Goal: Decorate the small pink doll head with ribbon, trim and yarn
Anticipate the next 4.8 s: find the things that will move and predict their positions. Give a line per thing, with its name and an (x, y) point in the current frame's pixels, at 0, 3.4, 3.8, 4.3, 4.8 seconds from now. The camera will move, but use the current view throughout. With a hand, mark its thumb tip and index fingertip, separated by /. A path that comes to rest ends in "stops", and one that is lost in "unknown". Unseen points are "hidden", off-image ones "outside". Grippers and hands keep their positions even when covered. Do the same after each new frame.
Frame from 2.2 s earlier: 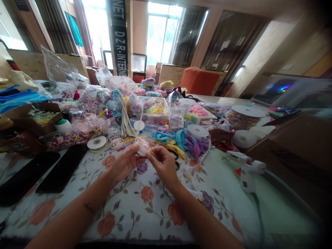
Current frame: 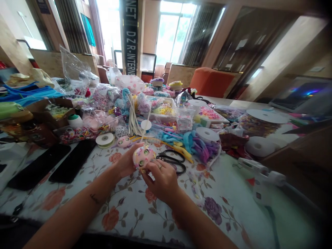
small pink doll head: (144, 158) (152, 148) stops
white hot glue gun: (262, 181) (176, 183) stops
pastel pom-pom ribbon trim: (145, 170) (136, 168) stops
left hand: (144, 143)/(149, 152) (153, 157)/(153, 140) stops
right hand: (145, 168)/(145, 173) (161, 192)/(158, 206) (162, 191)/(160, 213) (160, 190)/(159, 212) (158, 193)/(159, 213)

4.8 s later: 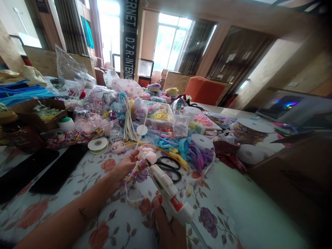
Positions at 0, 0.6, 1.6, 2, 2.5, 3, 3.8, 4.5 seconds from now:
white hot glue gun: (170, 194) (171, 194) (174, 194) (177, 194) (178, 194) (178, 194) (183, 194) (184, 194)
left hand: (149, 165)/(149, 146) (149, 165)/(149, 144) (148, 166)/(147, 143) (148, 165)/(146, 142) (147, 164)/(145, 142) (147, 161)/(144, 143) (145, 159)/(142, 140) (147, 158)/(141, 139)
right hand: (153, 204)/(153, 226) (155, 202)/(154, 225) (156, 200)/(154, 219) (159, 198)/(154, 218) (159, 199)/(155, 224) (159, 197)/(156, 224) (163, 194)/(158, 223) (163, 193)/(158, 221)

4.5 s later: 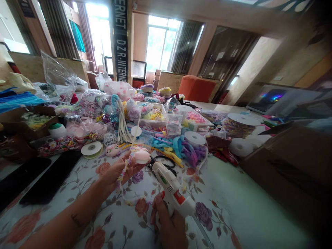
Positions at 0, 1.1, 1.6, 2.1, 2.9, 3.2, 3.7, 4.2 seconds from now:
small pink doll head: (140, 156) hidden (140, 153) (131, 148) (138, 153) stops
white hot glue gun: (173, 190) (266, 192) (248, 182) stops
pastel pom-pom ribbon trim: (122, 176) hidden (123, 177) (128, 165) (143, 164) (142, 163) stops
right hand: (157, 192)/(154, 220) (244, 186)/(245, 194) (245, 196)/(249, 196) (122, 171)/(128, 162) (143, 163)/(145, 167) (144, 166)/(143, 168) (143, 163)/(146, 167) (144, 162)/(147, 167)

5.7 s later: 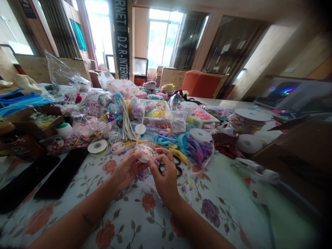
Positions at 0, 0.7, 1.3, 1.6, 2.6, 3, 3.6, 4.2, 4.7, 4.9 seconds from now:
left hand: (142, 152)/(145, 150) (142, 153)/(144, 150) (142, 151)/(146, 150) (142, 151)/(146, 149) (145, 159)/(144, 152) (144, 156)/(143, 156) (143, 154)/(145, 154) (143, 152)/(144, 147) (144, 156)/(143, 145) (144, 156)/(144, 146)
right hand: (152, 159)/(154, 164) (149, 166)/(151, 169) (152, 160)/(155, 165) (152, 158)/(155, 164) (151, 161)/(154, 166) (148, 166)/(150, 170) (151, 160)/(154, 165) (150, 157)/(154, 164) (149, 158)/(155, 165) (147, 159)/(155, 161)

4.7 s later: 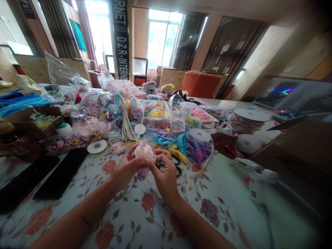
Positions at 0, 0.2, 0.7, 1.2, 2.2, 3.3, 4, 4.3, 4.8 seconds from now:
small pink doll head: (144, 154) (144, 154) (146, 156) (143, 160) (140, 161) (138, 164) (138, 161) stops
pastel pom-pom ribbon trim: (148, 159) (149, 159) (152, 166) (147, 171) (141, 172) (138, 175) (137, 172) (138, 173) (141, 172)
left hand: (144, 156)/(143, 145) (144, 156)/(143, 146) (137, 147)/(148, 153) (139, 149)/(145, 151) (137, 150)/(144, 149) (137, 150)/(139, 150) (136, 148)/(139, 150) (138, 149)/(141, 151) (136, 146)/(140, 150)
right hand: (148, 158)/(154, 165) (147, 159)/(154, 161) (143, 165)/(152, 153) (139, 168)/(150, 159) (138, 170)/(145, 152) (135, 172)/(142, 156) (137, 170)/(143, 156) stops

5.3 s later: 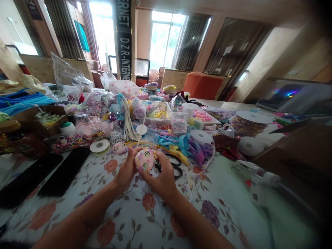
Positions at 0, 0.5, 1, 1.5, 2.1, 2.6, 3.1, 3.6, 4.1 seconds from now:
small pink doll head: (145, 160) (148, 156) (169, 148) (158, 157) (157, 157) (157, 157) (154, 160) (152, 163) (151, 164)
pastel pom-pom ribbon trim: (148, 171) (151, 167) (164, 167) (160, 175) (160, 174) (157, 170) (155, 174) (154, 178) (154, 180)
left hand: (133, 145)/(145, 148) (142, 151)/(141, 151) (117, 137)/(118, 142) (147, 155)/(144, 155) (145, 155)/(144, 157) (146, 154)/(145, 150) (152, 162)/(152, 155) (144, 156)/(149, 153) (144, 156)/(150, 155)
right hand: (141, 167)/(151, 152) (145, 162)/(153, 149) (163, 152)/(172, 143) (154, 163)/(162, 151) (153, 163)/(160, 151) (154, 161)/(155, 155) (153, 166)/(151, 160) (148, 171)/(151, 157) (146, 173)/(151, 158)

